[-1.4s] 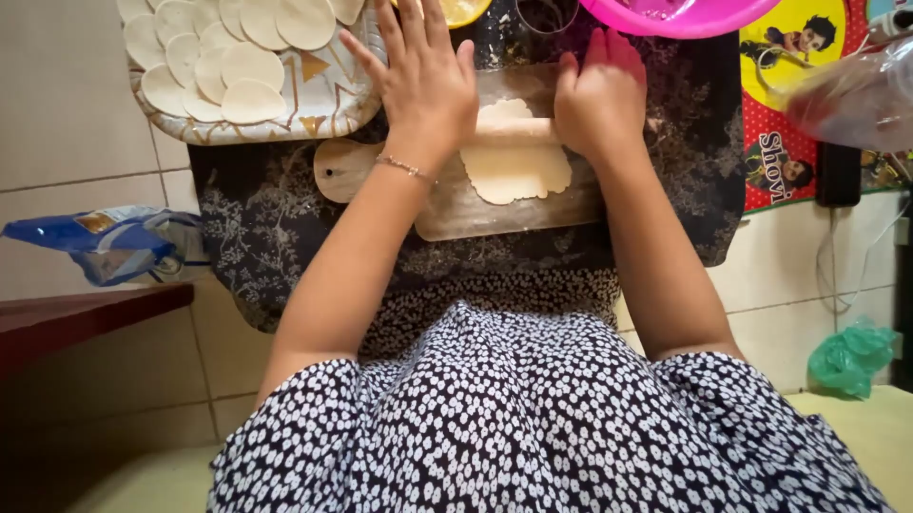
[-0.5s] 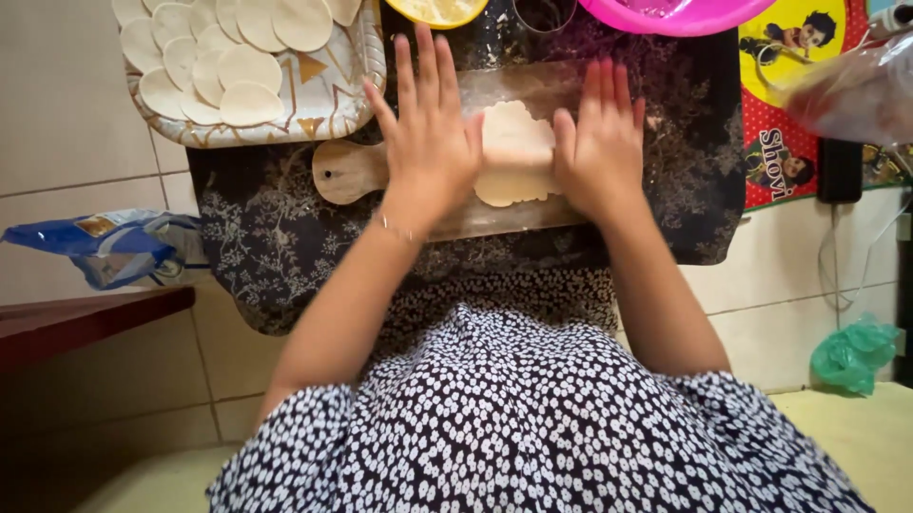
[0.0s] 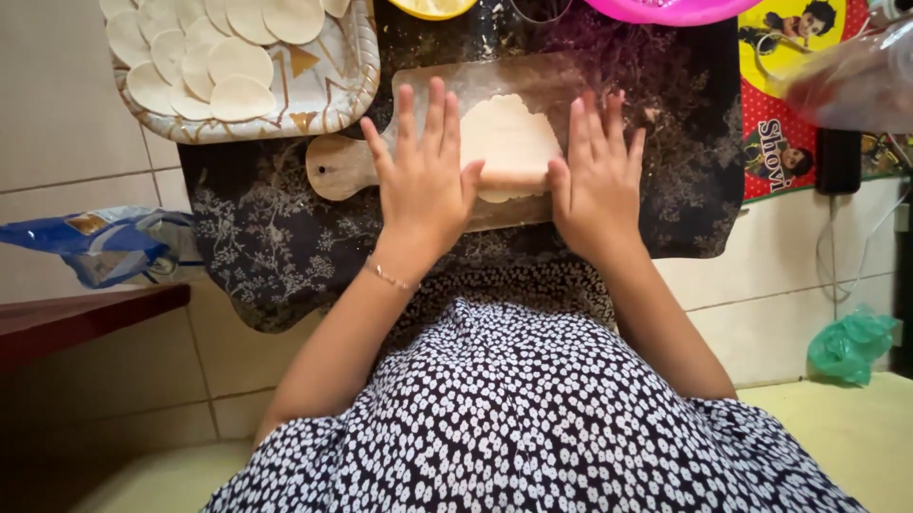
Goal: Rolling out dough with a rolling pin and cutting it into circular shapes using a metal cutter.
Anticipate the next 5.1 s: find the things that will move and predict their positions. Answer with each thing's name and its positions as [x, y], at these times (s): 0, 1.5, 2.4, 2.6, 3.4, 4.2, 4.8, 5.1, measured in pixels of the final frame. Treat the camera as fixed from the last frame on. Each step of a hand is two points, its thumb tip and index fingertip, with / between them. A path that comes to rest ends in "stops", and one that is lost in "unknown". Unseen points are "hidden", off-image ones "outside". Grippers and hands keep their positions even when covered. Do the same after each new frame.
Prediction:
wooden rolling pin: [519, 178] [659, 127] stops
round metal cutter: [541, 3] [541, 3] [541, 3] [541, 3] [515, 115] [505, 173] stops
piece of dough: [508, 145] [512, 162] [484, 103] [467, 109] [478, 132] stops
left hand: [480, 156]/[449, 93] [485, 120]/[484, 97] [476, 92]/[483, 68] [467, 155]/[466, 134] [497, 187]/[466, 101] [473, 208]/[464, 127] [456, 202]/[443, 145] [467, 202]/[460, 142]
right hand: [554, 157]/[579, 103] [526, 127]/[530, 88] [511, 70]/[508, 48] [539, 118]/[527, 97] [533, 159]/[533, 143] [532, 197]/[523, 189] [537, 206]/[532, 113] [504, 208]/[496, 128]

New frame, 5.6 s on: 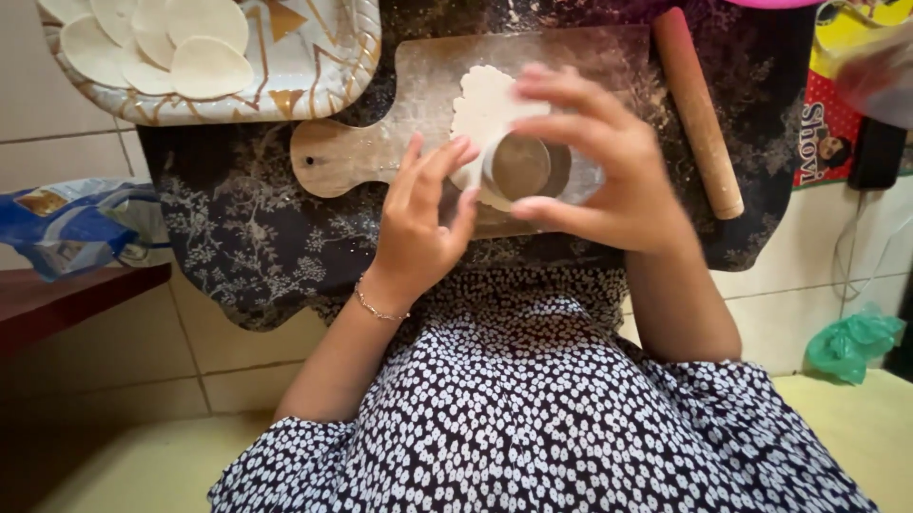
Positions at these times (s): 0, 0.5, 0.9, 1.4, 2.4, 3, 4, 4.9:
round metal cutter: [525, 167] [520, 161] [518, 164] [520, 179] [655, 82] stops
piece of dough: [494, 117] [494, 117] [494, 117] [494, 117] [518, 115] [503, 110] [494, 117] [490, 104]
left hand: [475, 188]/[459, 142] [462, 177]/[456, 131] [471, 183]/[460, 135] [470, 180]/[462, 141] [516, 194]/[526, 122] [510, 198]/[506, 129] [465, 102]/[467, 106] [468, 137]/[461, 73]
right hand: [506, 212]/[510, 133] [485, 163]/[501, 158] [487, 169]/[503, 164] [497, 212]/[515, 159] [536, 195]/[547, 165] [545, 137]/[549, 138] [548, 172]/[551, 156] [501, 179]/[534, 122]

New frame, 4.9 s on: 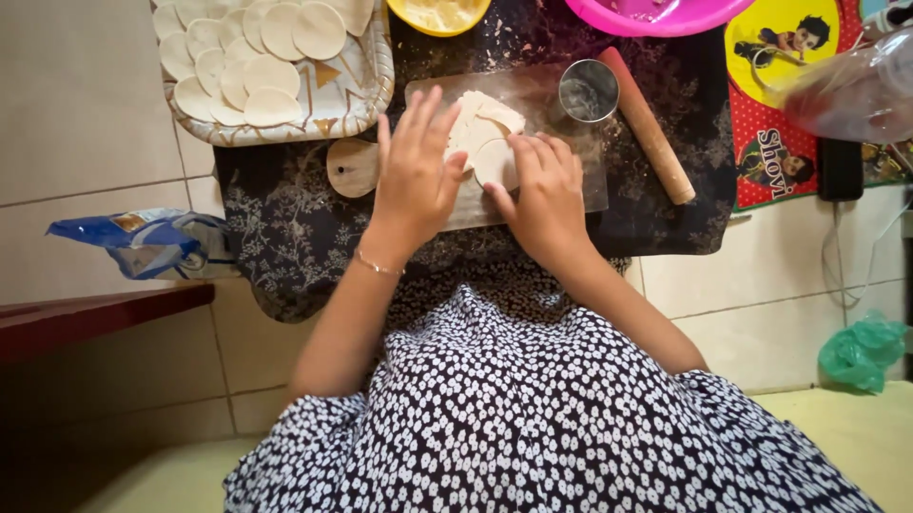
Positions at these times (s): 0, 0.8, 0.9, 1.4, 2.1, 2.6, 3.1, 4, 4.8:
piece of dough: [478, 123] [478, 123] [478, 123] [478, 123] [478, 123] [478, 123] [481, 121] [490, 142] [438, 128]
round dough disc: [495, 164] [481, 177] [476, 170] [305, 63] [279, 35] [279, 50] stops
left hand: [463, 148]/[456, 103] [457, 155]/[441, 111] [451, 151]/[466, 124] [313, 50]/[318, 40] [276, 18]/[269, 1] [282, 19]/[270, 17] [456, 184]/[452, 170] [469, 154]/[477, 148] [429, 102]/[441, 133]
right hand: [492, 185]/[515, 137] [499, 153]/[510, 126] [495, 143]/[508, 121] [561, 128]/[554, 118] [566, 125]/[559, 116] [544, 129]/[544, 110] [512, 150]/[515, 110] [510, 155]/[508, 148] [590, 132]/[593, 119]

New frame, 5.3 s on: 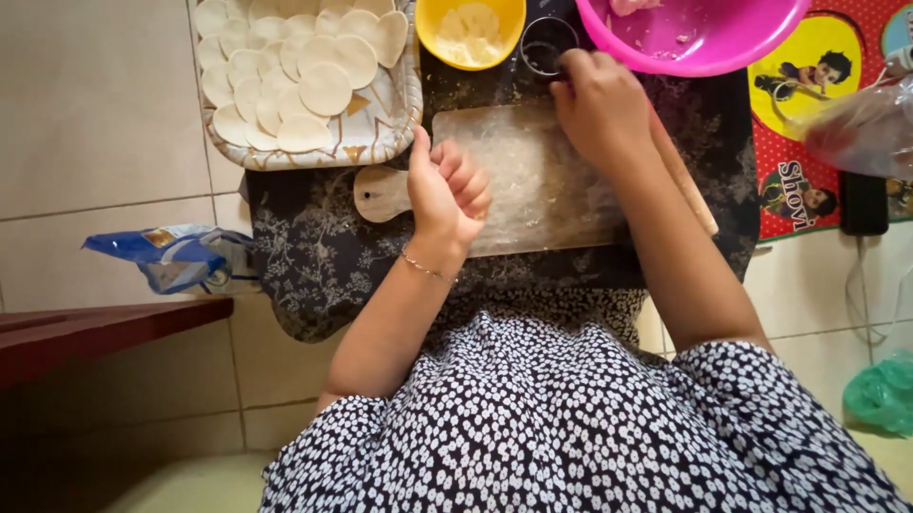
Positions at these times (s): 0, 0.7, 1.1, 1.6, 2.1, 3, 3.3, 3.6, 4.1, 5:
piece of dough: [471, 165] [484, 175] [488, 178] [510, 192] [502, 165] [508, 184] [526, 180] [578, 116] [565, 147] [584, 115]
left hand: [413, 128]/[435, 179] [474, 131]/[496, 98] [480, 149]/[489, 109] [509, 165]/[535, 118] [487, 118]/[503, 114] [435, 106]/[533, 78] [433, 134]/[487, 98] [371, 150]/[402, 114] [384, 138]/[428, 129] [387, 136]/[433, 129]
right hand: [563, 87]/[567, 63] [497, 200]/[499, 167] [498, 203]/[509, 163] [513, 187]/[554, 159] [516, 168]/[567, 113] [489, 220]/[479, 133] [526, 157]/[516, 172] [620, 57]/[574, 98] [557, 134]/[544, 93] [609, 51]/[567, 107]

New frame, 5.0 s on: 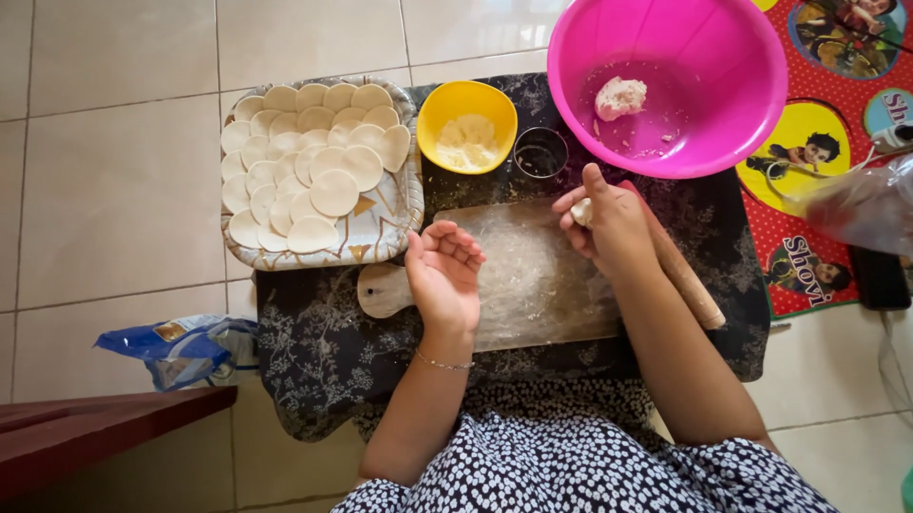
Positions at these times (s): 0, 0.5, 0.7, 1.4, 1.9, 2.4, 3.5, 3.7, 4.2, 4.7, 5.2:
piece of dough: [582, 212] [577, 215] [577, 216] [581, 210] [584, 205] [606, 219] [546, 251] [533, 260] stops
left hand: [405, 233]/[446, 226] [406, 235]/[447, 228] [413, 236]/[445, 225] [422, 242]/[444, 224] [431, 246]/[445, 224] [430, 246]/[445, 225] [425, 242]/[437, 225] [441, 244]/[448, 232] [494, 249]/[496, 231] [447, 245]/[454, 229] [536, 285]/[530, 258]
right hand: [599, 162]/[566, 206] [600, 165]/[557, 207] [576, 192]/[559, 198] [671, 184]/[618, 242] [592, 180]/[575, 189] [640, 159]/[599, 215] [529, 254]/[536, 241] [527, 267]/[532, 248] [521, 233]/[540, 270] [499, 257]/[528, 272] [554, 267]/[565, 263]

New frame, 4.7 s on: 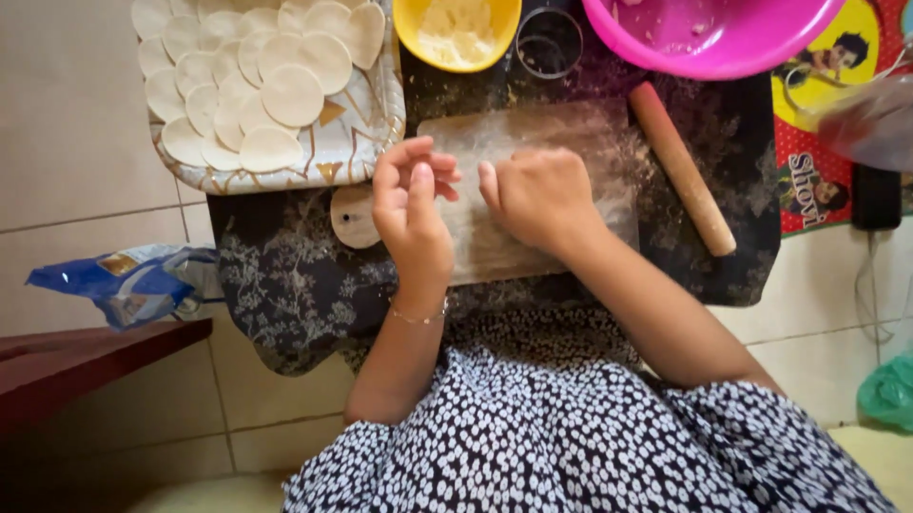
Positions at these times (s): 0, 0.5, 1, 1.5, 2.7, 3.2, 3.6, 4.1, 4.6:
left hand: [419, 164]/[428, 142] [527, 209]/[521, 176] [519, 184]/[508, 164] [536, 200]/[516, 156] [523, 176]/[509, 153] [526, 189]/[504, 147] [536, 196]/[512, 148] [533, 189]/[521, 170] [510, 171]/[503, 151]
right hand: [484, 175]/[517, 193] [548, 186]/[561, 181] [533, 191]/[563, 187] [538, 192]/[533, 171] [529, 164]/[527, 166] [523, 172]/[530, 181] [522, 175]/[530, 181] [524, 168]/[531, 171] [524, 175]/[529, 166]

